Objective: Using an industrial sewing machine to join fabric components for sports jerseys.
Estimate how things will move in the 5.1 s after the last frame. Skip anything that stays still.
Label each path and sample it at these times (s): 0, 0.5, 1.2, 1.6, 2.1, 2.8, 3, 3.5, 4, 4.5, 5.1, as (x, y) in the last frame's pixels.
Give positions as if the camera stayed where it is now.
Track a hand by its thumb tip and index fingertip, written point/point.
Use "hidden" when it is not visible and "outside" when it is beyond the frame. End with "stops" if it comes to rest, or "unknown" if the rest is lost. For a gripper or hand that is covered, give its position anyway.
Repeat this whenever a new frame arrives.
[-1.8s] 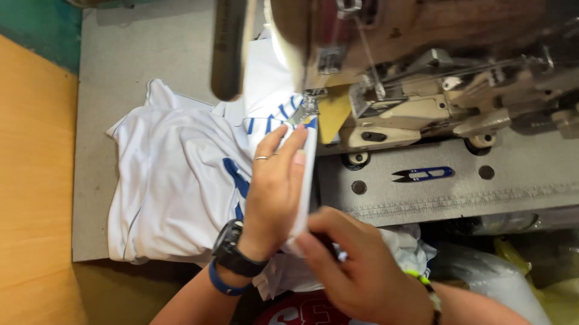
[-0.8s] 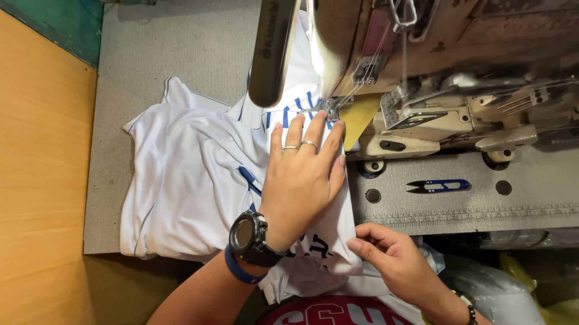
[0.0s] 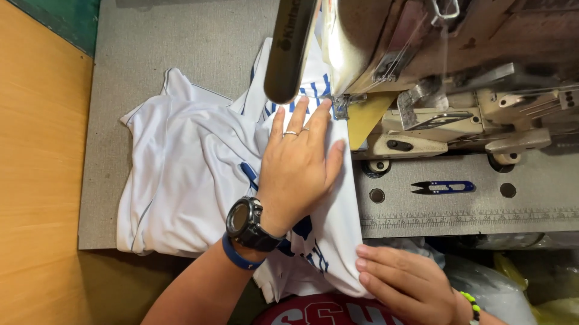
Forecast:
white jersey with blue number 16 (REYES): (321, 212) (296, 192) (300, 187) (260, 184) (268, 181) (261, 199) (259, 188) (265, 177) (274, 171) (259, 159) (276, 166)
left hand: (341, 142)/(326, 102) (324, 81)/(329, 55) (300, 110)/(286, 103) (175, 176)/(152, 148) (332, 279)/(318, 284) (306, 119)/(309, 122) (315, 100)/(325, 91) (323, 99)/(325, 97) (323, 72)/(321, 79) (323, 106)/(328, 80) (312, 69)/(321, 68)
right hand: (378, 296)/(361, 277) (365, 210)/(351, 201) (377, 185)/(374, 172) (349, 294)/(338, 269) (429, 297)/(426, 262) (356, 235)/(345, 205) (385, 236)/(360, 215) (368, 247)/(358, 223) (360, 207)/(359, 190) (367, 193)/(346, 179) (382, 161)/(344, 148)

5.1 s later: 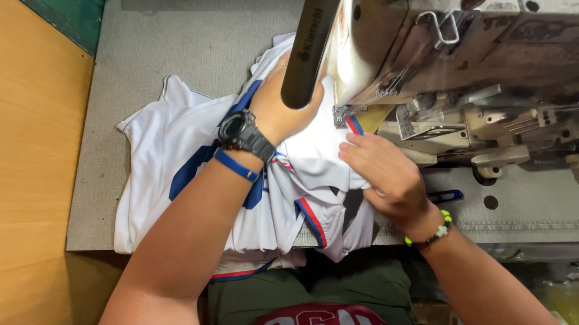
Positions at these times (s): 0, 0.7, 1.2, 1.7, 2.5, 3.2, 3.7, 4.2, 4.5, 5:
white jersey with blue number 16 (REYES): (276, 172) (256, 161) (249, 153) (256, 155) (272, 166) (282, 160) (264, 158) (268, 158) (272, 174) (272, 166)
left hand: (313, 81)/(321, 80) (323, 111)/(337, 90) (325, 116)/(334, 90) (327, 109)/(333, 87) (328, 77)/(316, 31) (335, 34)/(322, 31) (300, 219)/(289, 206) (330, 244)/(336, 251) (352, 269)/(357, 271) (361, 260)/(354, 261)
right hand: (377, 170)/(342, 155) (352, 212)/(346, 211) (346, 202)/(343, 203) (353, 203)/(349, 199) (351, 154)/(344, 148) (342, 263)/(356, 274) (393, 174)/(431, 169) (442, 86)/(443, 80) (387, 160)/(383, 147) (370, 168)/(353, 158)

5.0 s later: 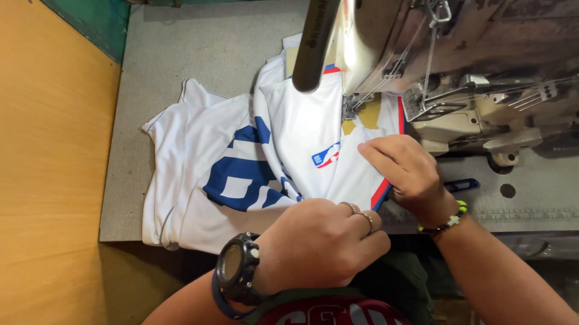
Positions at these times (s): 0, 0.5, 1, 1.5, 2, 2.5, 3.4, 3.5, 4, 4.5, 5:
white jersey with blue number 16 (REYES): (285, 158) (270, 159) (269, 151) (271, 150) (286, 161) (278, 160) (288, 162) (287, 168) (289, 163) (282, 172) (292, 176)
left hand: (371, 245)/(365, 246) (338, 144)/(341, 134) (345, 154)/(350, 136) (344, 137)/(344, 119) (363, 224)/(346, 244) (339, 130)/(335, 117) (333, 106)/(341, 92) (333, 107)/(342, 89) (367, 238)/(343, 229) (346, 230)/(336, 240) (384, 265)/(366, 279)
right hand: (378, 159)/(362, 150) (363, 167)/(347, 158) (358, 164)/(346, 155) (367, 146)/(351, 140) (396, 141)/(360, 131) (366, 188)/(352, 178) (362, 203)/(350, 194) (370, 219)/(360, 206) (360, 207)/(358, 203) (368, 154)/(353, 153) (382, 235)/(359, 218)

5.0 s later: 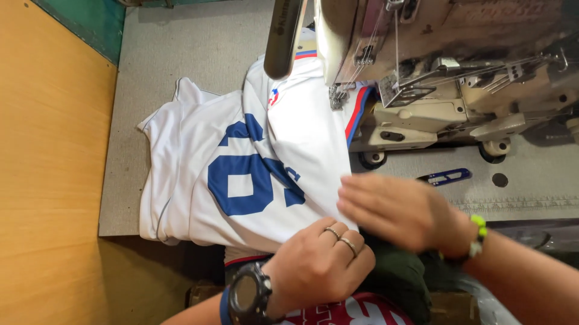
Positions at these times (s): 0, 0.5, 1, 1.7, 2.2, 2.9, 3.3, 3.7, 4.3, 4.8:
white jersey with blue number 16 (REYES): (276, 162) (286, 162) (289, 145) (289, 144) (287, 149) (275, 156) (284, 161) (287, 149) (263, 129) (266, 135)
left hand: (365, 245)/(350, 260) (316, 97)/(322, 89) (314, 63)/(326, 54) (311, 82)/(317, 83) (318, 53)/(320, 35) (362, 279)/(353, 303) (309, 100)/(313, 93) (317, 90)/(319, 92) (317, 59)/(332, 51) (320, 64)/(315, 60)
right hand: (364, 217)/(342, 203) (362, 249)/(350, 237) (353, 202)/(344, 193) (359, 230)/(347, 216) (350, 168)/(342, 162) (354, 221)/(339, 210) (353, 240)/(339, 230) (362, 240)/(349, 231) (352, 204)/(338, 193) (348, 151)/(340, 151)

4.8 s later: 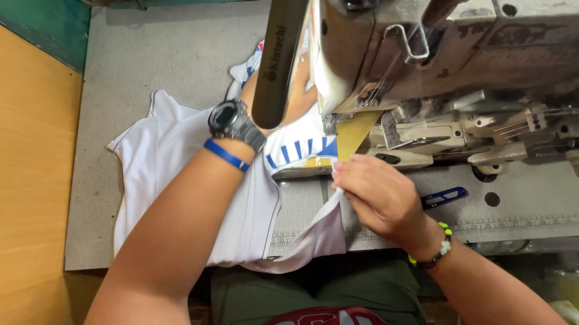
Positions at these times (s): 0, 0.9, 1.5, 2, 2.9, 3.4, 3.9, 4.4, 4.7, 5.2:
white jersey with blue number 16 (REYES): (253, 167) (248, 123) stops
white jersey with blue number 4 (MONTUERTO): (312, 239) (343, 250) (349, 286) (301, 270) (223, 215) (226, 210) (231, 212) (226, 214) (223, 203) (244, 197)
left hand: (311, 81)/(305, 76) (370, 287)/(342, 291) outside outside (332, 206)/(340, 184) (343, 181)/(338, 150) (343, 171)/(336, 136) (343, 165)/(316, 125) (318, 148)/(312, 111) (317, 85)/(314, 41)
right hand: (344, 184)/(335, 183) outside/(281, 313) (498, 318)/(489, 291) (335, 219)/(325, 223) (332, 236)/(323, 229) (335, 235)/(335, 244) (342, 249)/(344, 235) (363, 290)/(350, 279) (361, 274)/(347, 266) (344, 199)/(334, 194)

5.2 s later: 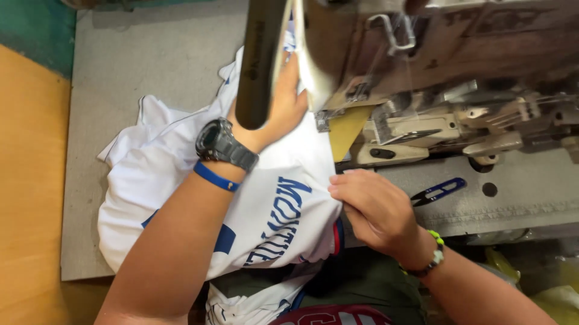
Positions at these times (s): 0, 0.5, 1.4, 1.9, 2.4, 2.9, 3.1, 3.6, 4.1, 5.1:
white jersey with blue number 4 (MONTUERTO): (240, 199) (234, 188) (245, 192) (247, 202) (238, 212) (247, 194) (244, 190) (240, 180) (240, 181) (233, 171)
left hand: (310, 83)/(305, 37) (292, 109)/(290, 98) (272, 267)/(284, 252) outside (294, 169)/(308, 156) (306, 108)/(308, 106) (305, 88)/(301, 105) (299, 70)/(286, 43) (299, 88)/(306, 75) (304, 111)/(313, 98)
right hand: (341, 198)/(331, 193) (341, 257)/(348, 265) outside (392, 283)/(398, 247) (360, 253)/(343, 237) (361, 265)/(354, 241) (346, 244)/(346, 217) (350, 198)/(327, 183) (339, 188)/(326, 172) (348, 219)/(339, 211)

